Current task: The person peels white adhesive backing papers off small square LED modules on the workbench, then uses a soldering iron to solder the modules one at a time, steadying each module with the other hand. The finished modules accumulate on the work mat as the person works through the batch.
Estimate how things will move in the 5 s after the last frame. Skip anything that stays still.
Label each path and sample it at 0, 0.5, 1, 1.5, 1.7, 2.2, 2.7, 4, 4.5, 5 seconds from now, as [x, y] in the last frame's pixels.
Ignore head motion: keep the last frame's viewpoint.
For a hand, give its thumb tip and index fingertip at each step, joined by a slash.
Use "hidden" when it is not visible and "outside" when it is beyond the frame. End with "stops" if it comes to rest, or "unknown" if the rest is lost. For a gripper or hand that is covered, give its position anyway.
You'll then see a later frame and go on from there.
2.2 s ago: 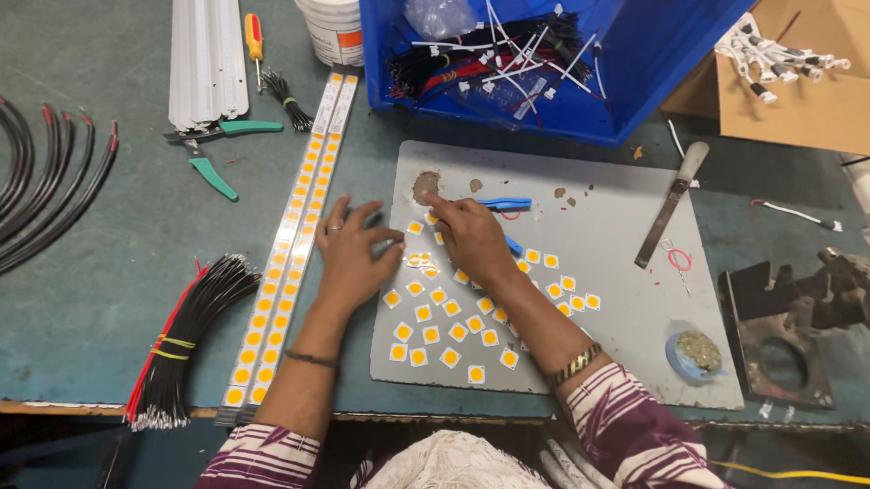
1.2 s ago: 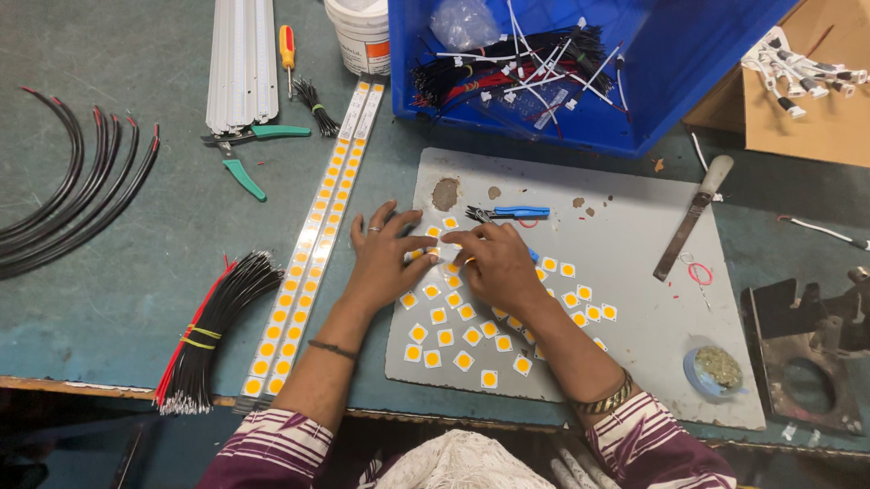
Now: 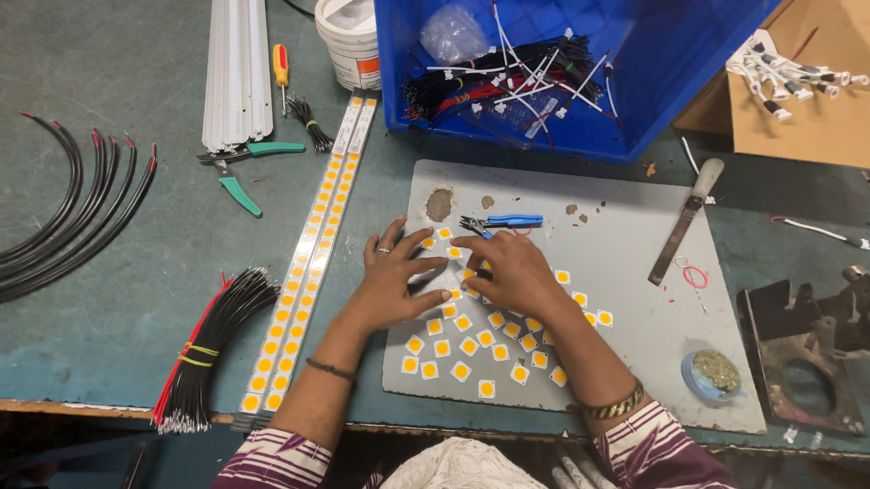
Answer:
blue-handled wire cutters: [502, 223] [502, 223] [502, 223] [502, 223] [502, 223] [502, 223] [519, 237] [517, 219] stops
bunch of small square yellow LED modules: [480, 323] [477, 325] [479, 323] [483, 323] [482, 318] [495, 318] [488, 319] [505, 309] [486, 311] [486, 311]
left hand: [445, 299]/[443, 268] [418, 266]/[420, 249] [440, 277]/[419, 229] [460, 311]/[442, 249] [460, 307]/[444, 245] [476, 313]/[469, 259] [495, 254]/[508, 242] [568, 353]/[585, 325] [550, 311]/[557, 296] [519, 387]/[521, 381]
right hand: [468, 284]/[455, 241] [457, 279]/[446, 240] [466, 259]/[454, 218] [467, 291]/[446, 246] [499, 285]/[475, 237] [547, 307]/[555, 262] [549, 314]/[560, 267] [707, 285]/[711, 288] unknown

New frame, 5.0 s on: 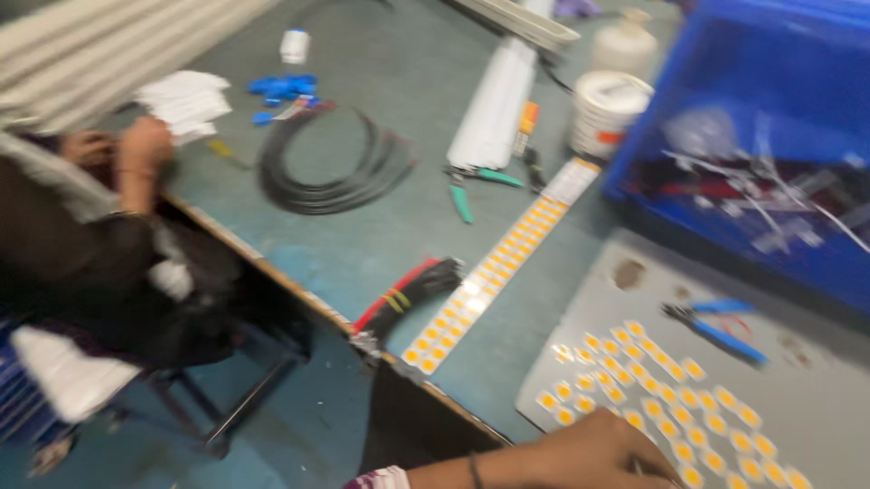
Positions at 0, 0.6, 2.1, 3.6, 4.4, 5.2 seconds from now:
left hand: [657, 486]/[659, 483] outside [597, 482]/[605, 474] outside stops
right hand: [724, 479]/[733, 472] outside outside outside outside outside

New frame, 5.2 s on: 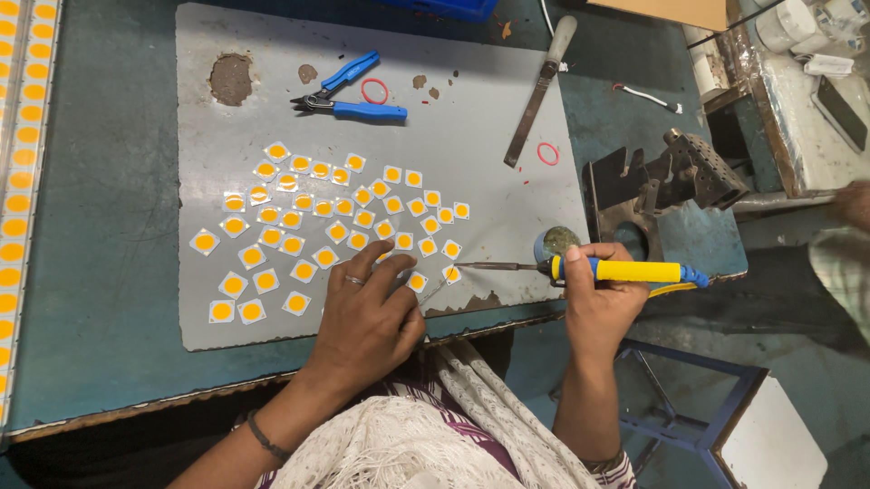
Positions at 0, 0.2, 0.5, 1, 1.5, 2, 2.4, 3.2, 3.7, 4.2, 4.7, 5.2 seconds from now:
yellow and blue soldering iron: [593, 270] [593, 271] [592, 269] [601, 276] [591, 279] [590, 278] [596, 279] [598, 276] [592, 272] [595, 277] [583, 277] [571, 277]
thin solder wire: [435, 291] [435, 291] [436, 291] [436, 299] [435, 304] [434, 302] [433, 301] [440, 266] [440, 268] [441, 265] [430, 266] [429, 267]
left hand: [414, 309]/[407, 305] [414, 309]/[407, 304] [413, 309]/[407, 305] [414, 323]/[406, 316] [412, 331]/[402, 324] [411, 329]/[401, 322] [409, 329]/[401, 320] [419, 285]/[411, 280] [420, 283]/[413, 276] [418, 280]/[410, 273] [404, 285]/[395, 281] [404, 284]/[395, 279]
right hand: [572, 249]/[578, 256] [571, 249]/[577, 256] [570, 249]/[575, 253] [586, 257]/[590, 261] [573, 261]/[578, 265] [571, 259]/[575, 265] [580, 259]/[584, 262] [578, 267]/[585, 260] [572, 263]/[577, 256] [575, 268]/[586, 259] [562, 271]/[573, 260] [550, 270]/[559, 258]

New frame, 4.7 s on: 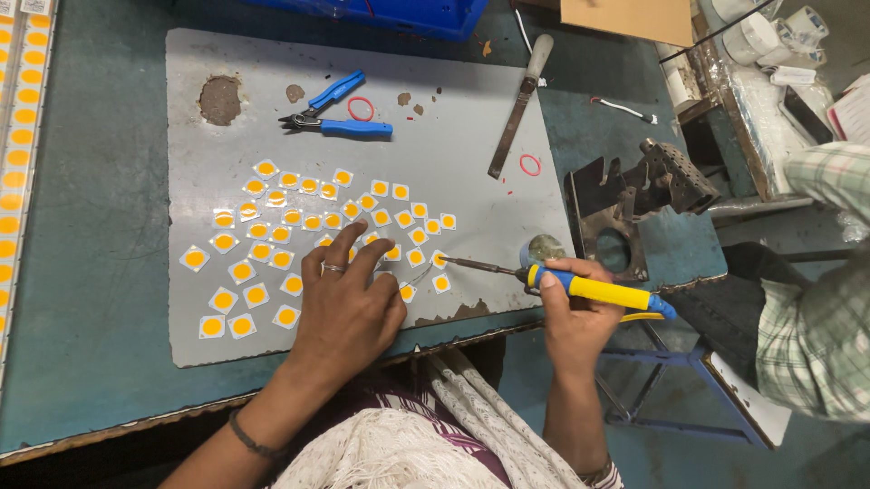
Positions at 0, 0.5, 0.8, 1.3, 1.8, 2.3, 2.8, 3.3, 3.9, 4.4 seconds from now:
yellow and blue soldering iron: [567, 283] [556, 282] [556, 281] [558, 273] [554, 270] [543, 267] [544, 268] [558, 265] [558, 276] [543, 276]
thin solder wire: [419, 276] [417, 277] [417, 275] [400, 261] [396, 259] [395, 260] [396, 260] [392, 256] [393, 273] [392, 273]
left hand: [394, 296]/[384, 292] [394, 295]/[384, 290] [395, 292]/[387, 287] [380, 267]/[370, 264] [365, 268]/[359, 269] [372, 267]/[366, 267] [374, 266]/[366, 264] [361, 268]/[352, 270] [364, 281]/[357, 280] [365, 281]/[358, 278]
right hand: [547, 277]/[557, 266] [535, 277]/[544, 264] [536, 275]/[544, 263] [538, 267]/[547, 256] [535, 265]/[543, 254] [524, 262]/[533, 249] [525, 264]/[533, 253] [538, 258]/[546, 248] [540, 270]/[546, 260] [524, 272]/[531, 260]

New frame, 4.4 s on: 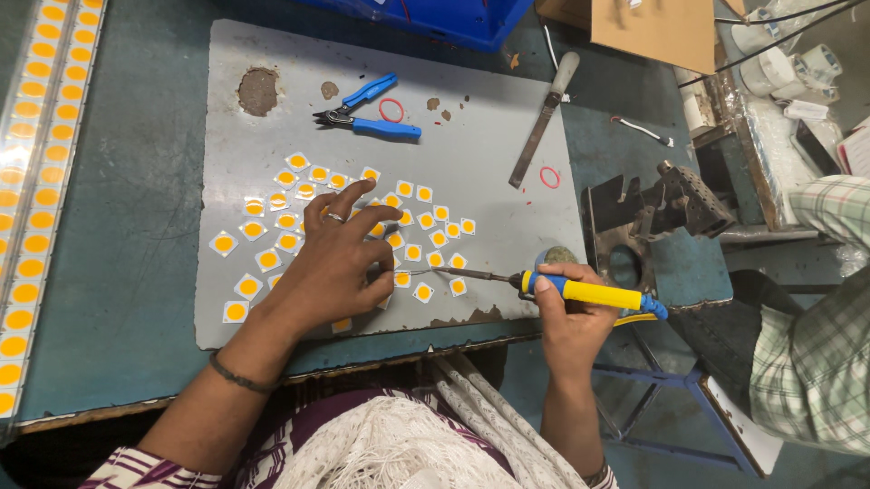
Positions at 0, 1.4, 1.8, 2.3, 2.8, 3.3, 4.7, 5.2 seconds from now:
yellow and blue soldering iron: [559, 287] [574, 304] [557, 305] [546, 304] [542, 288] [541, 289] [513, 298] [509, 296]
thin solder wire: [412, 273] [407, 300] [394, 308] [395, 304] [390, 282] [388, 282] [361, 297] [359, 298]
left hand: [385, 279]/[378, 275] [384, 295]/[376, 292] [368, 316]/[358, 317] [374, 311]/[362, 312] [372, 292]/[364, 291] [369, 294]/[359, 294] [342, 311]/[331, 311] [342, 311]/[332, 310]
right hand: [541, 282]/[547, 270] [555, 298]/[562, 289] [535, 302]/[542, 291] [525, 299]/[532, 289] [521, 285]/[529, 272] [521, 286]/[529, 273] [491, 297]/[498, 282] [488, 295]/[494, 280]

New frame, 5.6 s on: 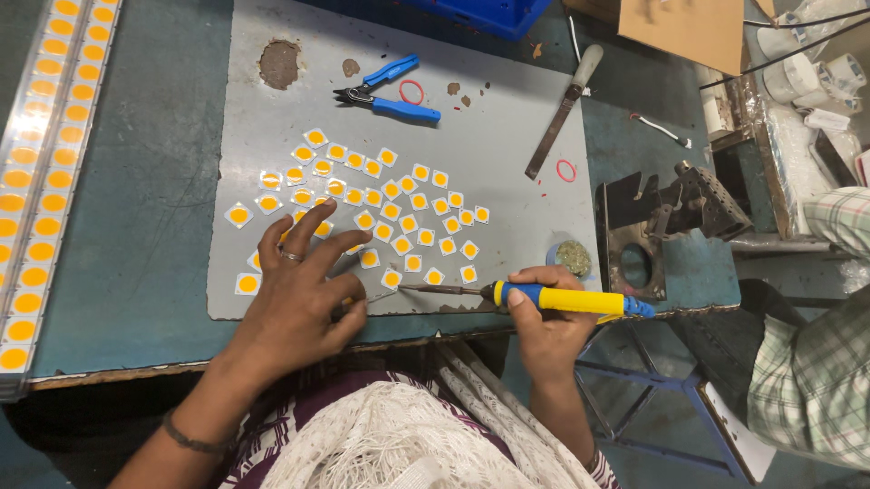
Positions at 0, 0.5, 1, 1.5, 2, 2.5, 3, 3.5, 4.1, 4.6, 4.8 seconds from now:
yellow and blue soldering iron: [534, 296] [530, 297] [529, 298] [540, 297] [525, 306] [546, 273] [521, 261] [522, 259] [535, 253] [539, 255] [545, 263]
thin solder wire: [381, 296] [380, 296] [379, 295] [375, 285] [376, 285] [386, 246] [381, 248] [385, 248] [398, 237] [398, 238] [402, 250]
left hand: [359, 306]/[349, 305] [358, 306]/[348, 304] [359, 305]/[348, 305] [359, 291]/[349, 289] [362, 289]/[352, 289] [370, 255]/[361, 254] [365, 260]/[354, 262] [368, 255]/[359, 255] [377, 241]/[368, 245] [379, 246]/[370, 248] [386, 255]/[374, 255]
right hand: [514, 292]/[521, 280] [508, 294]/[514, 283] [507, 295]/[514, 283] [516, 293]/[525, 282] [501, 303]/[509, 289] [524, 268]/[536, 254] [498, 259]/[506, 245] [503, 256]/[510, 243] [512, 247]/[521, 236] [517, 249]/[524, 238] [523, 257]/[531, 247]

